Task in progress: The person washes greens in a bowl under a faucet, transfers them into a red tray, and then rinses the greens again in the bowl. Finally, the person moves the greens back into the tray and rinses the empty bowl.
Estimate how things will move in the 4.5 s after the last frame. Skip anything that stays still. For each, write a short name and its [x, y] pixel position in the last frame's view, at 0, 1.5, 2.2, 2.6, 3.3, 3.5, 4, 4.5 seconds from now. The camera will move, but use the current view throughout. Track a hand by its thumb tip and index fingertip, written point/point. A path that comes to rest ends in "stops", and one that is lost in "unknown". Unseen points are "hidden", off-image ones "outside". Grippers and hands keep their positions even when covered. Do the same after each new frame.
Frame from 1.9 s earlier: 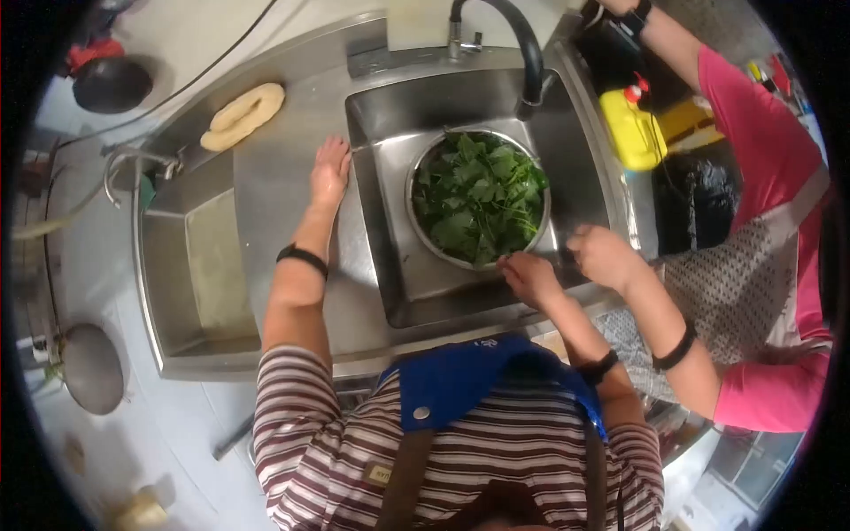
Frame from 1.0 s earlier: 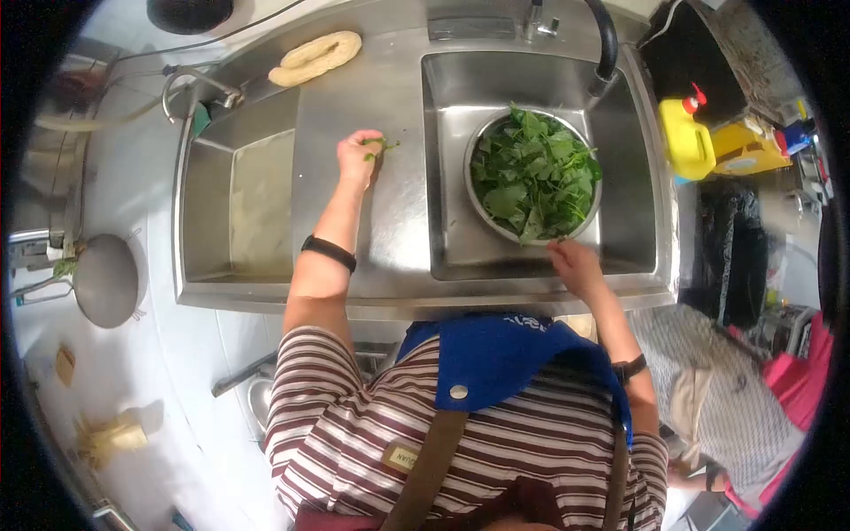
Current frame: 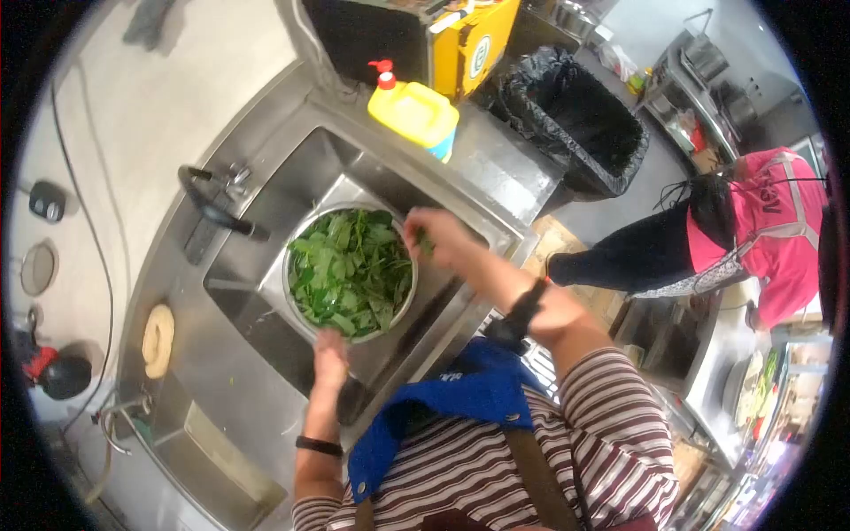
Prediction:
left hand: [342, 343]/[338, 335] [361, 293]/[358, 275] [525, 411]/[530, 402] [584, 479]/[592, 476] [610, 482]/[611, 480] [600, 493]/[599, 492] [557, 508]/[555, 507] [524, 496]/[519, 502]
right hand: [411, 216]/[412, 227] [582, 381]/[580, 375] [568, 476]/[566, 473] [530, 516]/[531, 511] [505, 520]/[503, 518] [504, 515]/[501, 512] [510, 494]/[507, 492] [509, 471]/[506, 470]

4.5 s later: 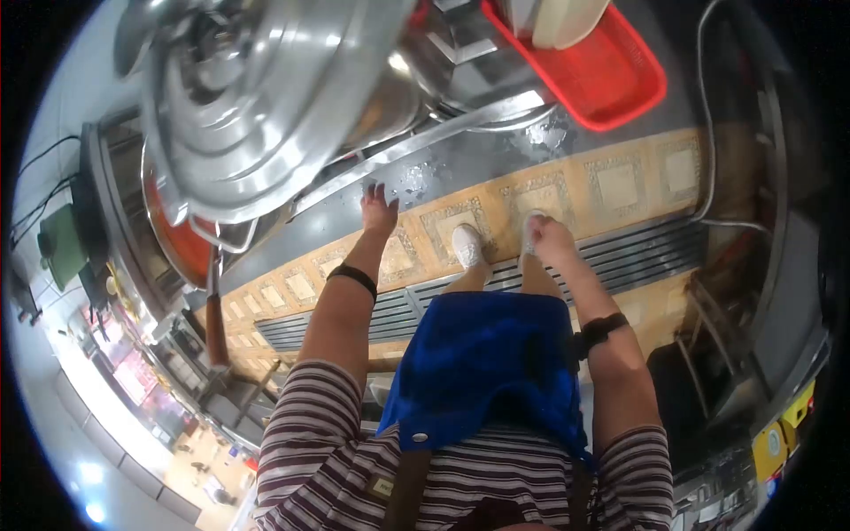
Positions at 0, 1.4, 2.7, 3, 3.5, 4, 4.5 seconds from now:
red plastic tray: hidden [357, 162] [370, 160] [352, 164] [367, 187] [432, 300] [716, 370]
left hand: [396, 201]/[382, 184] [377, 183]/[374, 164] [331, 163]/[322, 163] [327, 163]/[318, 163] [344, 207]/[338, 195] [383, 315]/[388, 292] [687, 485]/[711, 374]
right hand: [537, 231]/[534, 222] [512, 168]/[508, 162] [500, 216]/[499, 213] [506, 217]/[502, 215] [513, 251]/[514, 252] [510, 277]/[492, 271] [713, 434]/[722, 413]

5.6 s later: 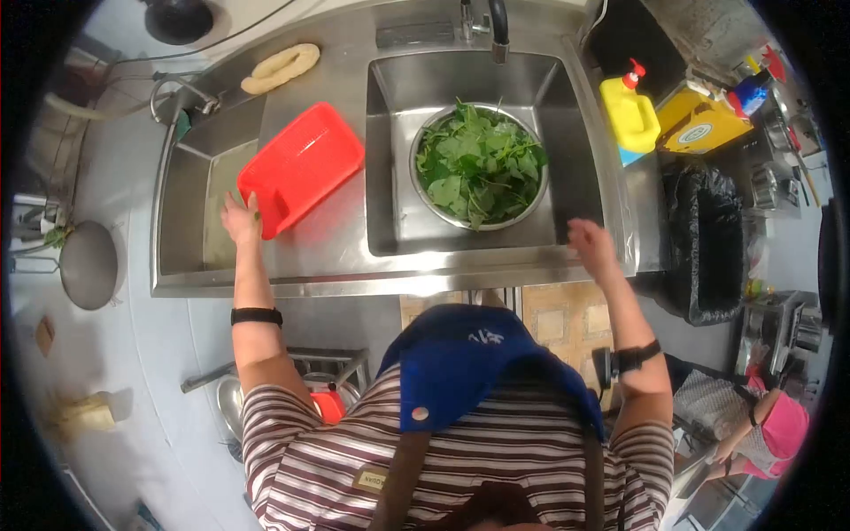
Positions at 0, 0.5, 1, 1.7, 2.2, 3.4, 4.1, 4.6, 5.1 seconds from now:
bunch of leafy greens: [478, 165] [478, 165] [477, 155] [477, 127] [477, 127] [477, 127] [474, 177] [482, 145] [475, 161]
black curved faucet: [498, 16] [498, 16] [501, 30] [466, 7] [466, 7] [473, 20] [462, 22] stops
left hand: [249, 194]/[228, 195] [490, 204]/[493, 163] [462, 212]/[471, 198] [444, 162]/[445, 161] [470, 68]/[475, 67] [471, 243]/[457, 248] [458, 161]/[432, 170] [453, 160]/[459, 145] [448, 213]/[462, 189]
right hand: [574, 233]/[571, 223] [527, 111]/[526, 95] [498, 45]/[503, 26] [479, 85]/[470, 89] [470, 90]/[458, 93] [480, 9]/[459, 25] [491, 161]/[500, 177] [505, 170]/[501, 157] [525, 186]/[522, 169]

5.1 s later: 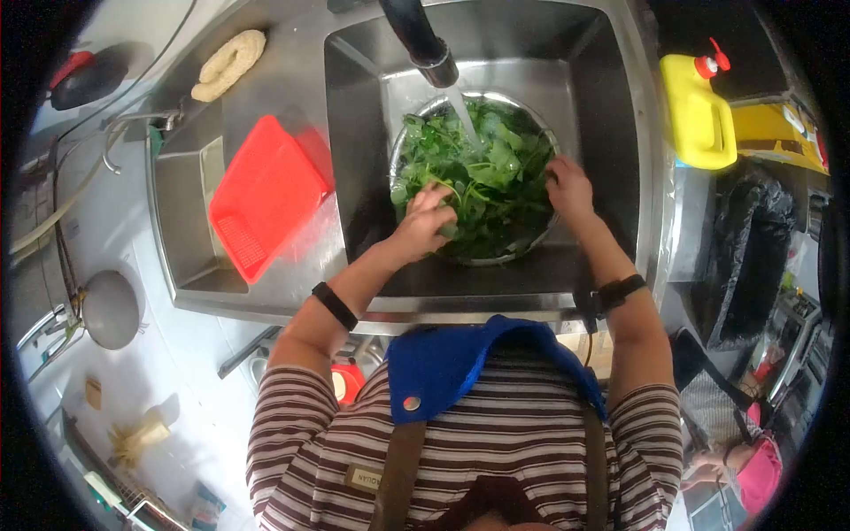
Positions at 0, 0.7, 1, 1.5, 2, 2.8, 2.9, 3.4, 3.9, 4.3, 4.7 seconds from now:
left hand: [443, 240]/[459, 212] [462, 207]/[466, 198] [469, 184]/[467, 161] [450, 169]/[450, 153] [473, 230]/[470, 199] [448, 169]/[440, 158] [449, 161]/[446, 151] [445, 163]/[438, 126] [450, 152]/[447, 134] [456, 205]/[461, 183] [467, 215]/[468, 208]
right hand: [546, 191]/[543, 166] [501, 196]/[503, 177] [512, 183]/[512, 165] [514, 185]/[524, 171] [519, 195]/[514, 161] [516, 158]/[514, 151] [512, 139]/[505, 128] [494, 130]/[499, 108] [496, 146]/[487, 136] [515, 173]/[508, 160] [504, 196]/[497, 193]

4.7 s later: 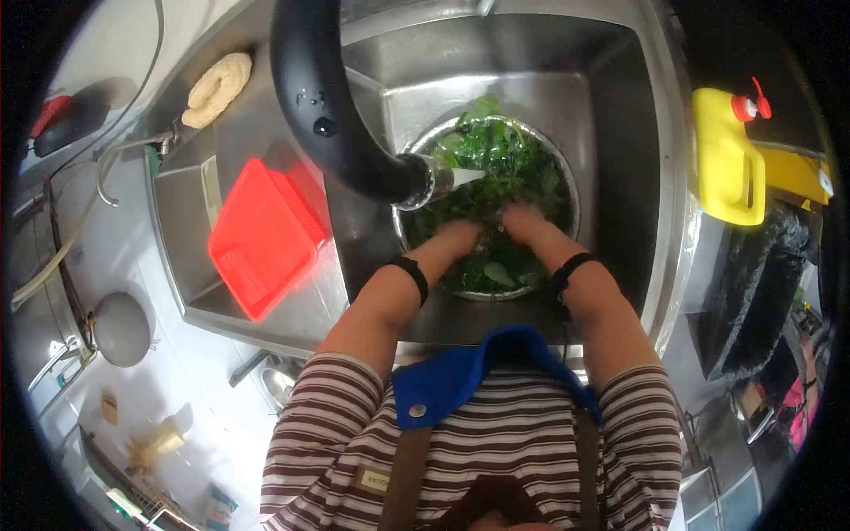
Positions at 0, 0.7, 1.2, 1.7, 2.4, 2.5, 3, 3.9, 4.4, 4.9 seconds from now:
bunch of leafy greens: [489, 199] [485, 209] [482, 221] [485, 204] [481, 211] [477, 223] [487, 205] [485, 215] [484, 216] [475, 221]
left hand: [473, 244]/[475, 235] [469, 268]/[477, 237] [448, 216]/[447, 197] [455, 217]/[452, 179] [444, 202]/[456, 177] [439, 214]/[452, 187] [471, 286]/[494, 251] [438, 228]/[431, 221] [471, 177]/[458, 158] [424, 216]/[424, 185]
right hand: [512, 227]/[506, 223] [532, 263]/[517, 246] [520, 219]/[519, 214] [546, 209]/[539, 197] [520, 203]/[507, 188] [511, 208]/[497, 182] [536, 242]/[519, 229] [571, 212]/[568, 206] [488, 184]/[487, 163] [533, 203]/[520, 186]

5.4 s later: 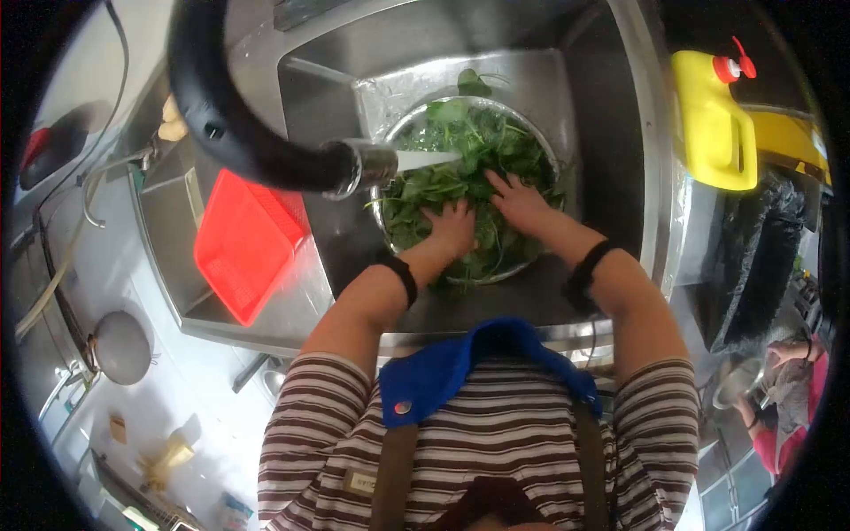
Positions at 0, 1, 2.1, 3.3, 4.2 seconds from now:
bunch of leafy greens: [467, 183] [456, 202] [412, 259] [217, 268] [234, 247]
left hand: [473, 244]/[471, 211] [417, 196]/[401, 180] [453, 272]/[437, 217] [226, 294]/[210, 258] [201, 237]/[200, 224]
right hand: [512, 213]/[501, 199] [508, 198]/[511, 189] [438, 242]/[431, 224] [495, 241]/[493, 236] [519, 228]/[519, 228]

